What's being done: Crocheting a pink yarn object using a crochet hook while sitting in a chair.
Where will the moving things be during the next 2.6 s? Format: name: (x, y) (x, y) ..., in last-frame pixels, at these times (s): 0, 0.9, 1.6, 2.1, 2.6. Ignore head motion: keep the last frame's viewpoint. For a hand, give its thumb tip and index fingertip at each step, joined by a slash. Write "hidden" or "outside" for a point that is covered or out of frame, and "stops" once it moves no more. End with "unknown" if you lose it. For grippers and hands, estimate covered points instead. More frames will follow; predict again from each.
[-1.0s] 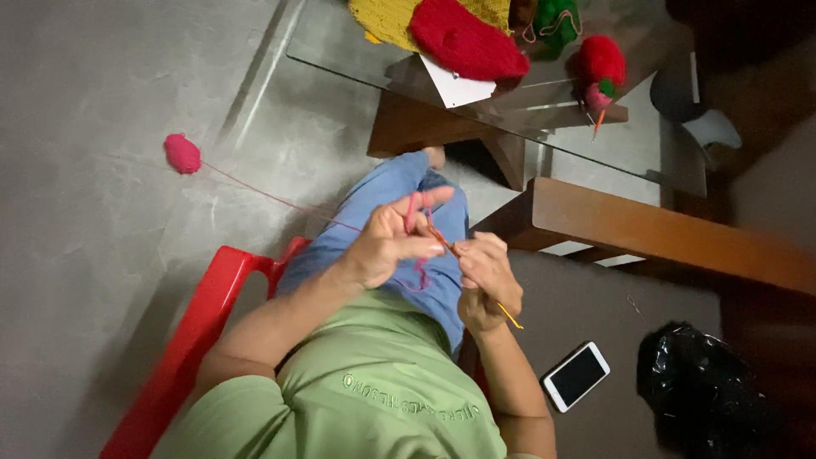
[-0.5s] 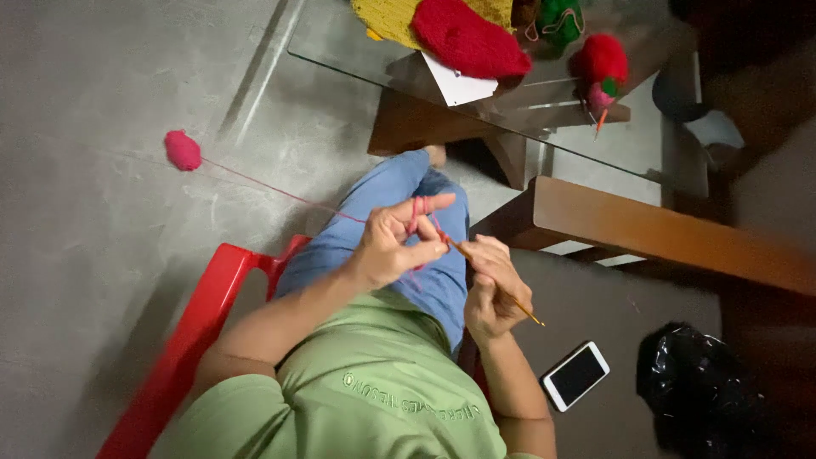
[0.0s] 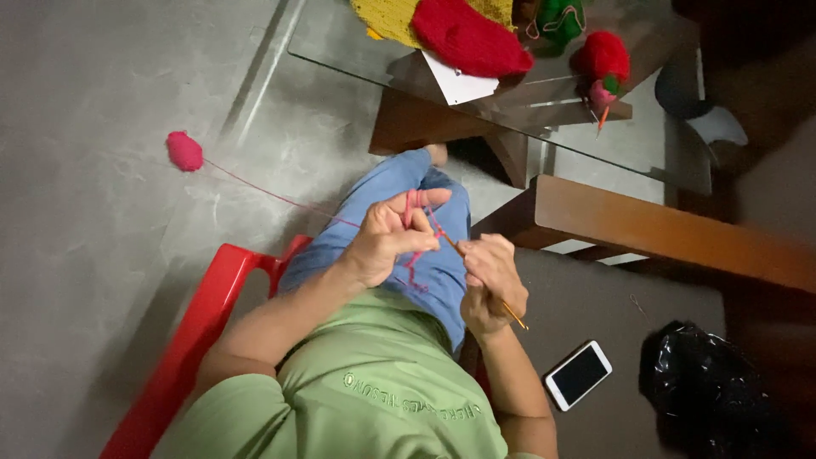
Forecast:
orange crochet hook: (482, 277) (499, 277) (510, 254) (492, 280) (476, 288)
pink crochet chain: (416, 259) (409, 256) (462, 261) (440, 271) (430, 276)
left hand: (437, 243)/(444, 196) (436, 231)/(444, 202) (435, 225)/(434, 238) (461, 267)/(439, 159) (447, 259)/(427, 166)
right hand: (468, 281)/(462, 263) (493, 276)/(481, 265) (515, 253)/(501, 249) (473, 273)/(465, 261) (450, 267)/(450, 257)

